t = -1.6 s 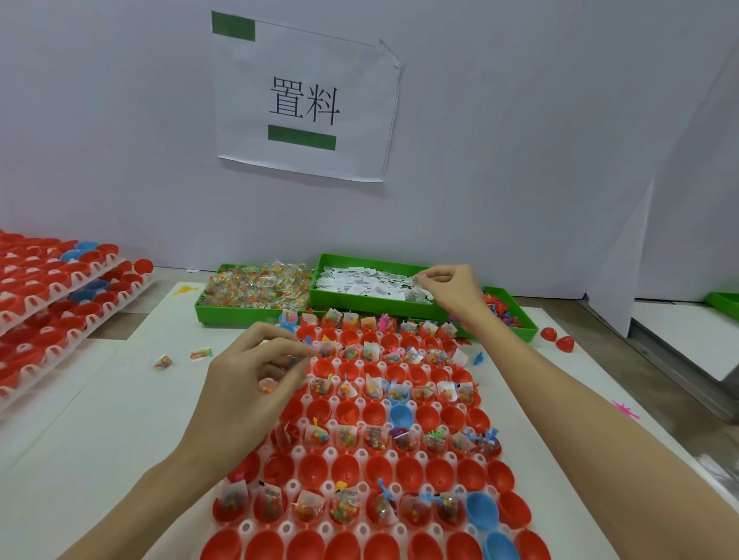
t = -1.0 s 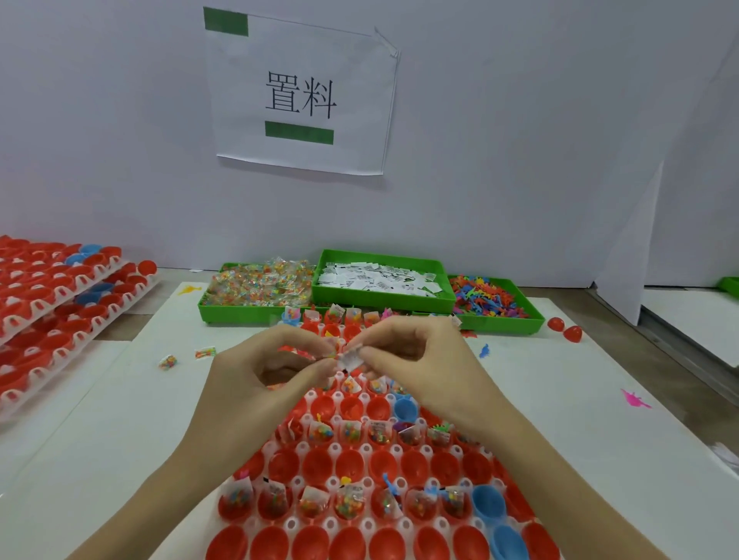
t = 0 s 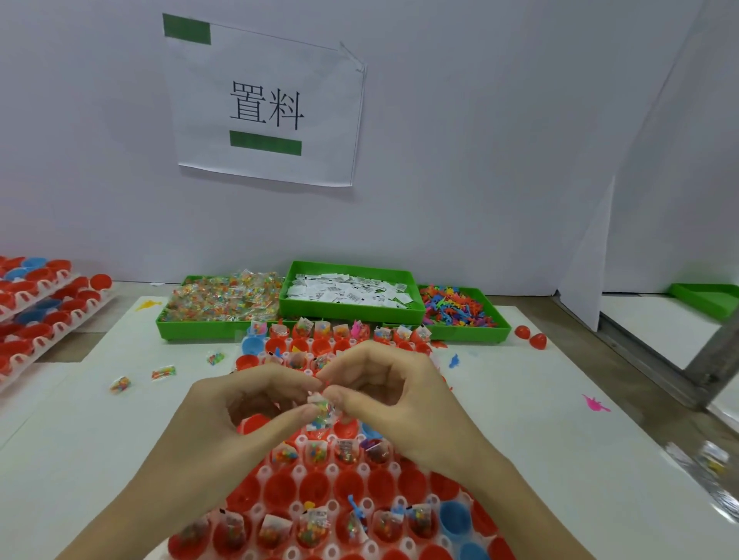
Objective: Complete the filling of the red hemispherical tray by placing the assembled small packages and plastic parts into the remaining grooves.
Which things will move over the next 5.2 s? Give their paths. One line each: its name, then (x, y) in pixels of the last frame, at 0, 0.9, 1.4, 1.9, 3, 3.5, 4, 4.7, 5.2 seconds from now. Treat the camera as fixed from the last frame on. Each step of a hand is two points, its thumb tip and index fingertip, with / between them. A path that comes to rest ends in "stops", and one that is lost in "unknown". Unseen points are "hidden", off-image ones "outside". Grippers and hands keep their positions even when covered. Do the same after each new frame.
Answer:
small clear candy packet: (321, 410) (324, 421) (320, 416) (320, 410) (455, 506) (457, 522) (455, 525) (454, 518) (454, 518)
small white paper slip: (318, 403) (321, 414) (316, 410) (317, 405) (457, 507) hidden hidden hidden hidden
small blue plastic toy: hidden hidden (446, 300) (438, 327) (458, 493) (459, 512) (455, 507) stops
left hand: (313, 414)/(322, 385) (314, 420)/(325, 399) (313, 416)/(320, 398) (315, 411)/(322, 392) (469, 507)/(455, 494) unknown
right hand: (331, 387)/(323, 374) (440, 318)/(453, 314) (447, 303)/(446, 305) (444, 325)/(437, 317) (458, 505)/(452, 487) (469, 512)/(464, 507) (447, 525)/(456, 501) (450, 494)/(446, 486) (392, 318)/(386, 334)

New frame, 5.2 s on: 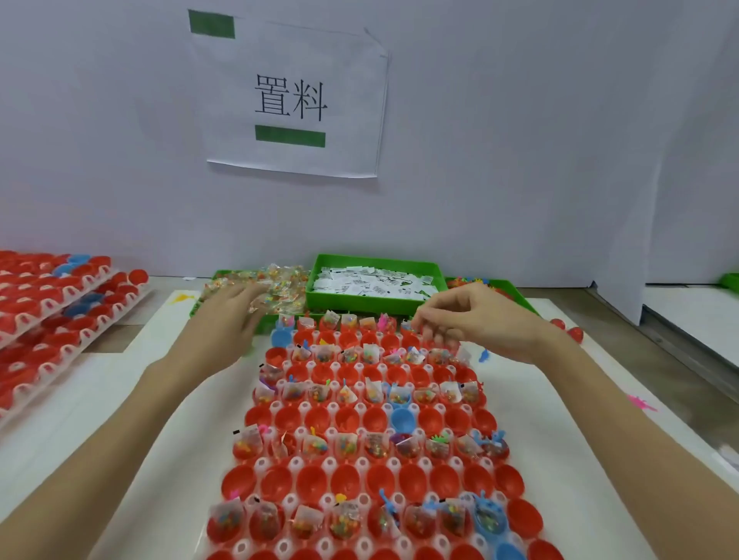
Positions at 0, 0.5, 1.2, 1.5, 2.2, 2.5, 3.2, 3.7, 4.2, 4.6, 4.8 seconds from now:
small clear candy packet: hidden hidden (256, 279) (323, 284) (292, 334) (303, 341) (320, 352) (342, 350) (366, 375) (370, 387) (360, 389)
small white paper slip: hidden hidden hidden hidden hidden hidden (427, 285) (360, 337) (362, 362) (368, 378) (362, 383)
left hand: (260, 309)/(264, 291) (242, 313)/(249, 314) (253, 274)/(256, 276) (315, 261)/(332, 257) (282, 328)/(296, 326) (298, 343)/(301, 329) (320, 355)/(311, 345) (330, 353)/(332, 345) (359, 374)/(359, 352) (367, 386)/(369, 368) (359, 383)/(360, 375)
right hand: (421, 312)/(415, 328) (417, 279)/(415, 280) (398, 295)/(406, 295) (396, 296)/(410, 293) (420, 276)/(418, 280) (423, 284)/(423, 283) (425, 286)/(429, 277) (370, 342)/(368, 331) (378, 367)/(372, 362) (374, 372)/(373, 378) (435, 319)/(425, 321)

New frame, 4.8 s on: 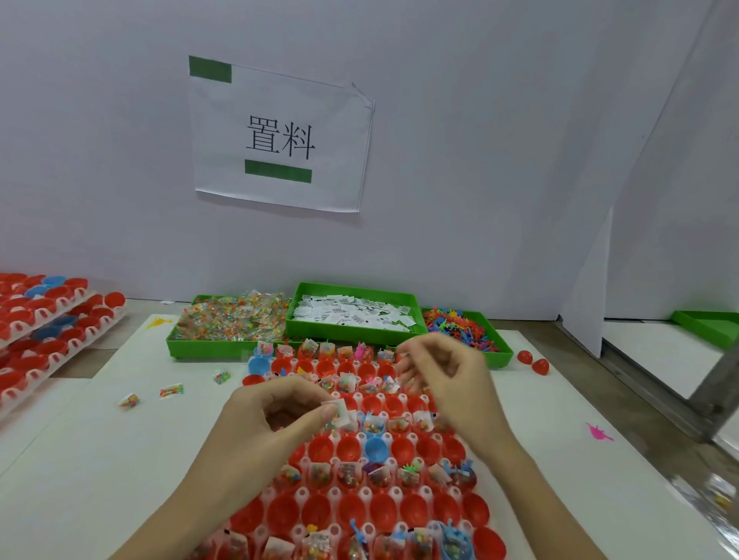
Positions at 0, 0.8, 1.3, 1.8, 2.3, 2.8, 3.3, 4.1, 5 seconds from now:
tray of red shells with packets and toys: (349, 448) (349, 448) (349, 448) (349, 448) (349, 448) (349, 448) (349, 448) (349, 448) (396, 478)
small clear candy packet: (335, 417) (322, 398) (331, 409) (347, 427) (414, 468) (494, 534) (497, 542) (494, 549) (494, 549)
small white paper slip: (337, 411) (322, 394) (332, 404) (351, 423) (414, 457) (498, 528) (498, 534) (493, 543) (493, 543)
small pink plastic toy: hidden hidden (450, 330) (380, 385) (417, 445) hidden hidden (503, 535) (503, 535)
left hand: (334, 410)/(336, 403) (318, 395)/(318, 390) (326, 402)/(327, 400) (343, 423)/(345, 407) (412, 463)/(405, 451) (504, 524)/(495, 516) (518, 549)/(505, 537) (477, 484)/(471, 487) (252, 497)/(254, 492)
right hand: (409, 350)/(400, 351) (430, 333)/(433, 335) (445, 331)/(448, 329) (387, 384)/(386, 378) (419, 463)/(416, 446) (494, 541)/(495, 532) (514, 540)/(490, 529) (503, 520)/(501, 520) (529, 486)/(518, 500)

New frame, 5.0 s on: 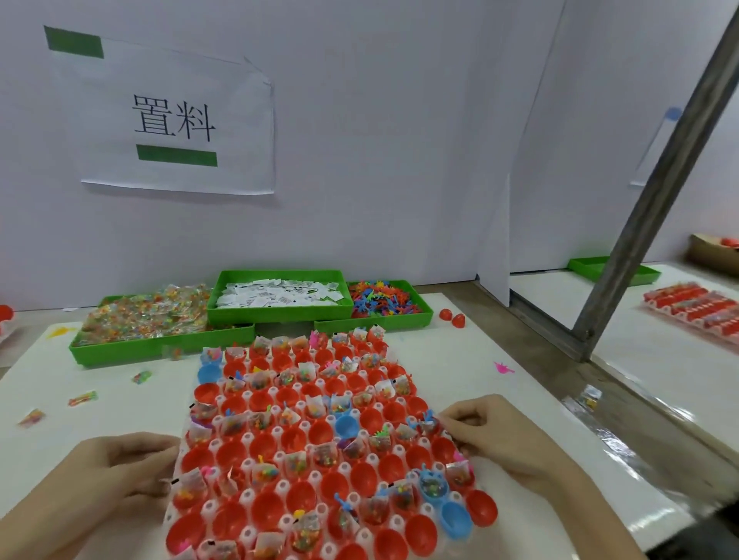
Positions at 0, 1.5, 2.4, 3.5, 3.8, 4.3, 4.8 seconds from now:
tray of red shells with packets and toys: (318, 435) (642, 463) (635, 438) hidden hidden hidden hidden
left hand: (175, 481)/(180, 477) (573, 477)/(536, 462) (568, 460)/(542, 453) outside outside outside outside
right hand: (435, 419)/(428, 433) outside outside/(738, 419) outside outside outside outside

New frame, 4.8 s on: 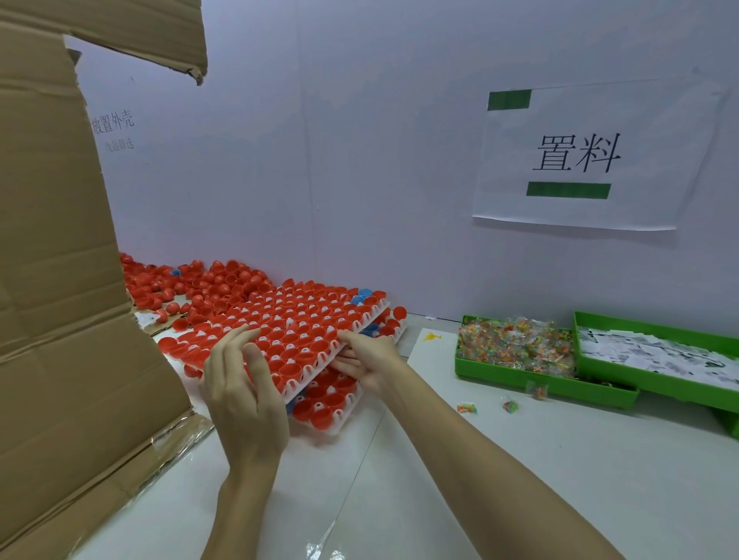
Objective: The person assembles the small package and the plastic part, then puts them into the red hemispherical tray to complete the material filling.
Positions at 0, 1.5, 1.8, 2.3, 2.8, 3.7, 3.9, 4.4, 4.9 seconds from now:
tray of empty red shells: (283, 324) (586, 406) outside outside outside outside outside stops
left hand: (243, 344)/(258, 331) (450, 354)/(462, 370) (590, 497)/(594, 518) (601, 502)/(602, 536) (597, 412)/(588, 406) (586, 394)/(606, 392) (584, 396)/(607, 398) (579, 393)/(606, 403) (577, 389)/(583, 391)
right hand: (334, 332)/(342, 336) outside/(727, 436) outside outside outside outside outside outside outside

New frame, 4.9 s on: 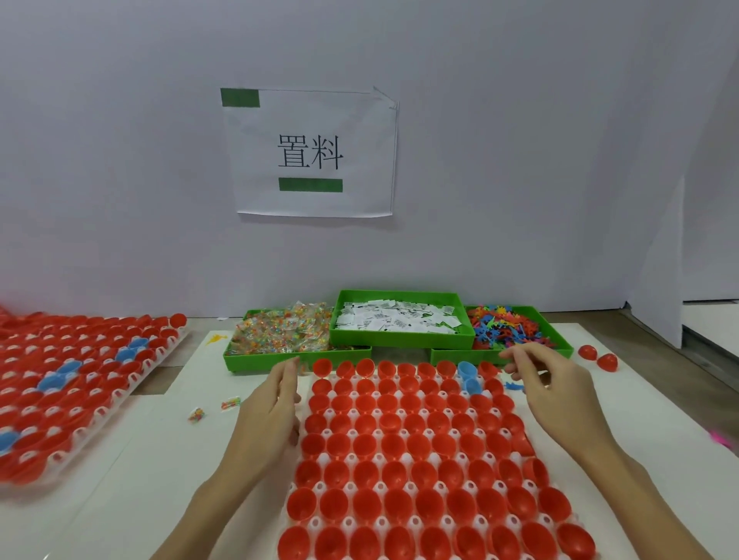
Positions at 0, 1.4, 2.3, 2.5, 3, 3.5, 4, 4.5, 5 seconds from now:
small clear candy packet: hidden (298, 340) (334, 385) (336, 386) (340, 389) (342, 393) (342, 393) (341, 393) (347, 396)
left hand: (291, 363)/(309, 362) (293, 347)/(301, 338) (332, 391)/(336, 376) (334, 392)/(337, 376) (334, 395)/(340, 382) (338, 399)/(343, 384) stops
right hand: (518, 354)/(504, 354) (517, 353)/(503, 358) (435, 322)/(437, 320) (434, 331)/(440, 327) (432, 330)/(444, 324) (418, 326)/(434, 328) (433, 324)/(434, 318) (430, 313)/(443, 320) (443, 320)/(438, 310)

